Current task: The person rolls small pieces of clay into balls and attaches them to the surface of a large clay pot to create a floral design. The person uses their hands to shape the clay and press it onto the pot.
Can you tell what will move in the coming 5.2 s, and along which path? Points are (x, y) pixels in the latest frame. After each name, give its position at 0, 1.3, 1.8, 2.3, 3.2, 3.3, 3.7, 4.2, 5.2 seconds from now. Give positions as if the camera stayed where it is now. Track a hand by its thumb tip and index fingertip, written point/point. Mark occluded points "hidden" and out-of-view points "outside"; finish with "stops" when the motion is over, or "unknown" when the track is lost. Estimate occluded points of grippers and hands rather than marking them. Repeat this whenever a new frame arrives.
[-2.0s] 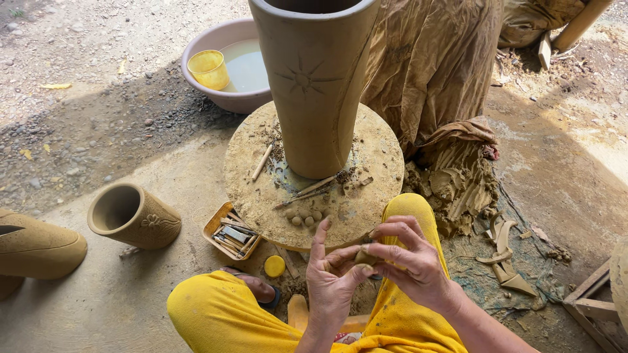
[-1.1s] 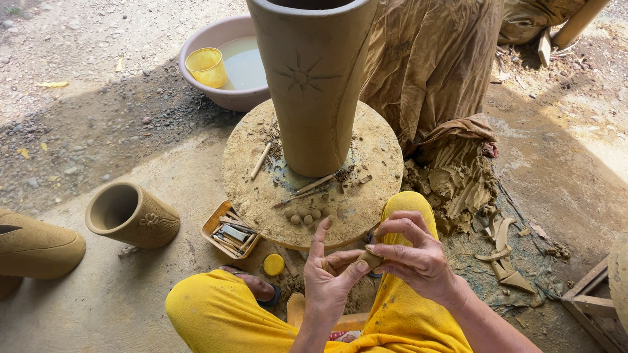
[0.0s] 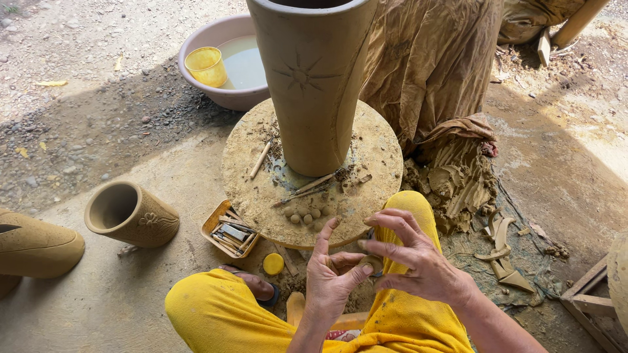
small clay piece: (367, 264) (382, 258) (375, 260) (366, 250) (395, 142) (377, 110) (319, 72) (319, 67) (320, 60)
left hand: (369, 266)/(334, 220) (377, 271)/(335, 240) (378, 265)/(325, 216) (372, 253)/(331, 213) (306, 239)/(281, 244) (315, 242)/(283, 246) (334, 247)/(296, 247) (345, 253)/(302, 250) (347, 256)/(304, 249)
right hand: (375, 290)/(364, 245) (394, 276)/(383, 249) (386, 277)/(372, 250) (377, 267)/(366, 240) (400, 146)/(401, 142) (377, 114)/(380, 108) (324, 64)/(323, 67) (328, 63)/(324, 63) (324, 47)/(320, 33)

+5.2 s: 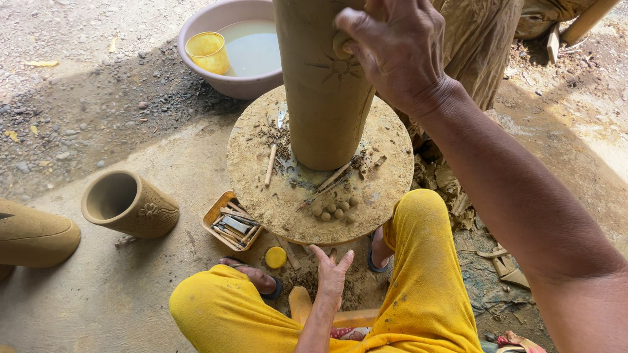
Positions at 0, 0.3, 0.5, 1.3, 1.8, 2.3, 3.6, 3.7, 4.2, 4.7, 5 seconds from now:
small clay piece: (353, 202) (353, 202) (353, 202) (353, 202) (350, 200) (334, 255) (353, 264) (353, 264) (352, 264) (360, 259) (372, 255)
left hand: (354, 250)/(309, 243) (354, 250)/(309, 244) (353, 251)/(308, 244) (312, 250)/(283, 242) (319, 249)/(293, 235) (347, 250)/(345, 237) (356, 263)/(326, 229) (358, 265)/(326, 228) (356, 263)/(324, 226) (354, 259)/(322, 222) (355, 243)/(318, 203)

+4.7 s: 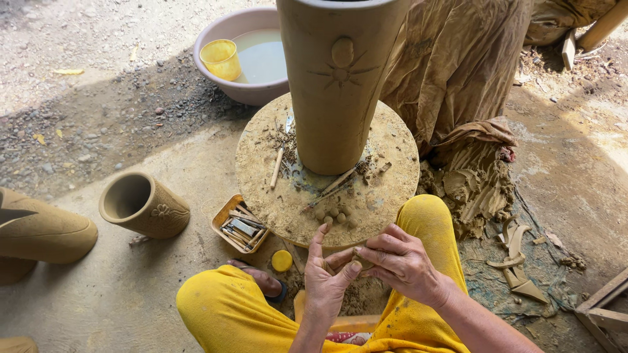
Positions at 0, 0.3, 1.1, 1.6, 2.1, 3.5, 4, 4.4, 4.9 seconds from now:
small clay piece: (360, 259) (360, 249) (364, 238) (369, 237) (373, 238) (324, 65) stops
left hand: (359, 264)/(329, 227) (360, 248)/(325, 207) (361, 240)/(320, 196) (365, 249)/(318, 201) (365, 250)/(318, 204) (324, 69)/(319, 58) (324, 67)/(319, 52) (327, 66)/(321, 51) (328, 70)/(258, 22)
right hand: (365, 275)/(356, 249) (365, 265)/(362, 227) (372, 252)/(368, 230) (375, 248)/(373, 226) (378, 250)/(375, 226) (388, 215)/(397, 191) stops

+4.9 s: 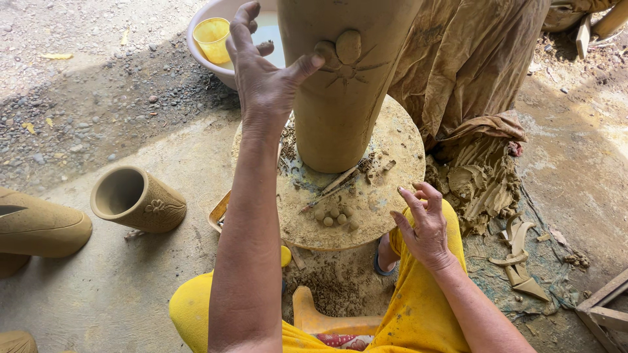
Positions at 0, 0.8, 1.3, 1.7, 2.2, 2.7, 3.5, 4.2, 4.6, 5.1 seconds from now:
left hand: (330, 61)/(252, 6) (345, 70)/(256, 23) (351, 62)/(354, 38) (340, 62)/(349, 37) (347, 67)/(259, 21) (351, 55)/(267, 18) (279, 56)/(249, 30) (368, 118)/(318, 70) (311, 212)/(275, 190) (339, 227)/(340, 216)
right hand: (391, 214)/(401, 190) (391, 213)/(401, 189) (392, 213)/(401, 191) (392, 215)/(401, 192) (389, 105)/(380, 57) (386, 77)/(354, 32) (382, 75)/(352, 27) (392, 138)/(393, 119) (350, 230)/(354, 215) (350, 234)/(346, 222)

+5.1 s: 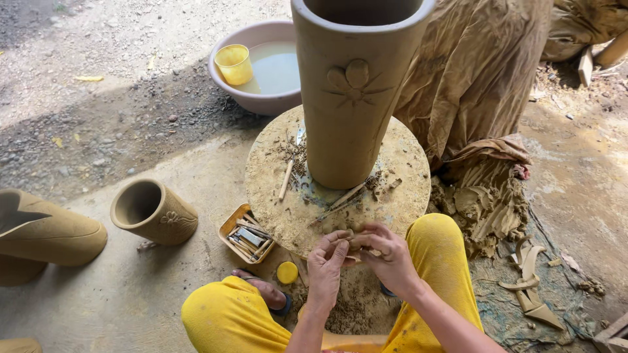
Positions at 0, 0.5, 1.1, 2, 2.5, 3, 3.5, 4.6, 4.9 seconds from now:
small clay piece: (352, 241) (359, 263) (366, 271) (367, 278) (373, 273) (372, 274) (367, 252) (331, 96) (330, 95)
left hand: (346, 244)/(348, 233) (363, 263)/(345, 242) (368, 274)/(341, 235) (367, 284)/(336, 237) (366, 279)/(333, 233) (365, 279)/(337, 237) (366, 257)/(356, 230) (333, 101)/(320, 88) (334, 98)/(319, 84)
right hand: (357, 252)/(353, 239) (367, 272)/(372, 245) (372, 283)/(378, 258) (373, 290)/(369, 268) (377, 288)/(372, 265) (375, 290)/(372, 266) (372, 269)/(375, 238) (403, 242)/(414, 214) (403, 242)/(412, 214)

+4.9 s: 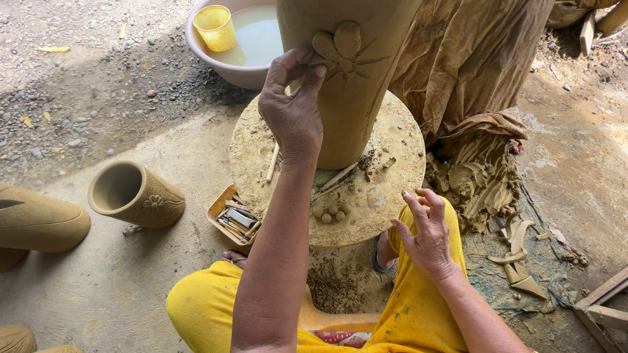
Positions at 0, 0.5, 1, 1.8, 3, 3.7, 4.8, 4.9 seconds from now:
small clay piece: (339, 216) (339, 216) (339, 216) (339, 216) (351, 249) (357, 259) (370, 268) (368, 271)
left hand: (323, 68)/(306, 52) (328, 67)/(309, 49) (326, 70)/(243, 19) (328, 58)/(241, 19) (348, 248)/(339, 231) (357, 264)/(325, 224) (364, 267)/(336, 227) (367, 269)/(338, 229)
right hand: (395, 222)/(406, 193) (395, 223)/(405, 194) (396, 221)/(406, 194) (363, 214)/(363, 194) (358, 261)/(362, 234) (367, 271)/(365, 251) (377, 279)/(375, 253) (381, 285)/(380, 247)

